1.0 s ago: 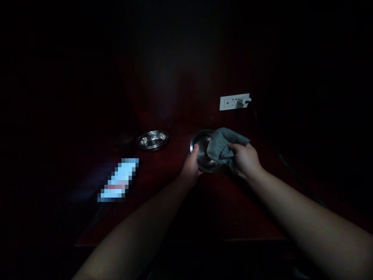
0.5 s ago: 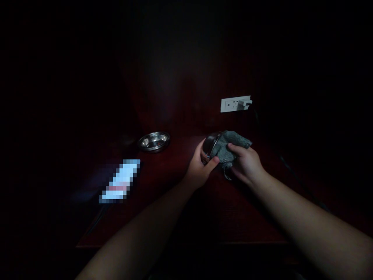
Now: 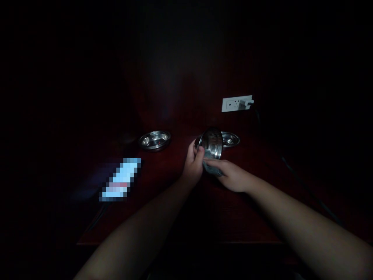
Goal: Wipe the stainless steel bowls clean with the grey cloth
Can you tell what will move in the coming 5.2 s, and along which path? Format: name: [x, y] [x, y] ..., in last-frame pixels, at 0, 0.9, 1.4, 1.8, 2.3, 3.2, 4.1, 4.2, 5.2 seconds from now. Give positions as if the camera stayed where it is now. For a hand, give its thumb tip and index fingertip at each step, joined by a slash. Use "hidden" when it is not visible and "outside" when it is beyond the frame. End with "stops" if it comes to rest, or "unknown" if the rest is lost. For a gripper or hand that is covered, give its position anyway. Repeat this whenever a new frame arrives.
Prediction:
stainless steel bowl: [210, 145] [217, 154] [210, 149] [207, 147] [210, 149] [213, 154] [208, 149] stops
grey cloth: [212, 166] [214, 158] [214, 159] [210, 164] [211, 164] [213, 156] [209, 161] stops
left hand: [200, 146]/[200, 139] [206, 148]/[209, 146] [202, 147]/[204, 145] [198, 146]/[199, 144] [199, 146]/[202, 145] [203, 148]/[206, 145] [197, 147]/[200, 145] stops
right hand: [214, 173]/[197, 162] [218, 167]/[205, 148] [220, 170]/[207, 158] [214, 173]/[199, 163] [213, 173]/[197, 161] [221, 169]/[206, 150] [215, 173]/[202, 164] stops

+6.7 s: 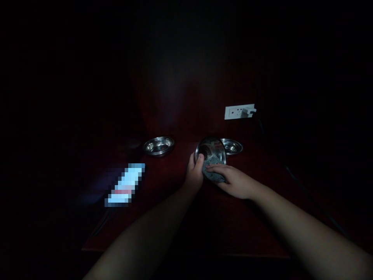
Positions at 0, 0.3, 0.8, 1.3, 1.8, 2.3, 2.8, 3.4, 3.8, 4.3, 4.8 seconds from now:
grey cloth: [214, 170] [214, 170] [213, 171] [213, 171] [214, 172] [214, 173] [214, 170] [214, 174] [216, 168] [212, 176] [215, 159]
right hand: [216, 182]/[204, 171] [216, 182]/[204, 171] [215, 182]/[204, 172] [211, 185]/[204, 173] [212, 182]/[204, 174] [213, 182]/[204, 174] [212, 176]/[203, 173] [213, 180]/[204, 174] [218, 172]/[208, 170] [211, 180]/[199, 169] [216, 172]/[204, 154]

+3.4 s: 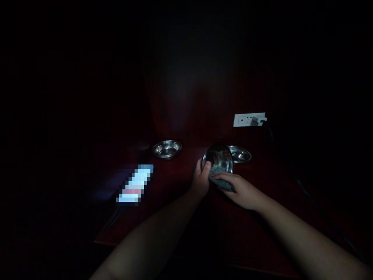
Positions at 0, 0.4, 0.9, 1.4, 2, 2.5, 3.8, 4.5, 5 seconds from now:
stainless steel bowl: [217, 162] [216, 162] [217, 163] [223, 165] [215, 162] [214, 166] [224, 168] [216, 163] [216, 163]
grey cloth: [221, 181] [222, 175] [219, 183] [222, 166] [219, 179] [234, 166] [221, 174] [218, 178] [219, 179]
right hand: [219, 188]/[210, 180] [224, 180]/[215, 177] [218, 187]/[206, 175] [222, 179]/[211, 161] [223, 188]/[208, 176] [239, 163]/[236, 160] [223, 186]/[206, 165] [224, 190]/[208, 180] [221, 187]/[209, 180]

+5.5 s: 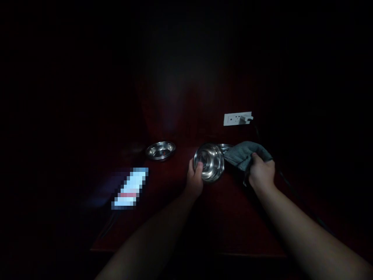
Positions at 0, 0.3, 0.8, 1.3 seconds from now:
grey cloth: [246, 156] [213, 169] [218, 171] [230, 153]
right hand: [252, 154]/[252, 150] [221, 183]/[204, 169] [220, 166]/[218, 163] [228, 170]/[218, 152]

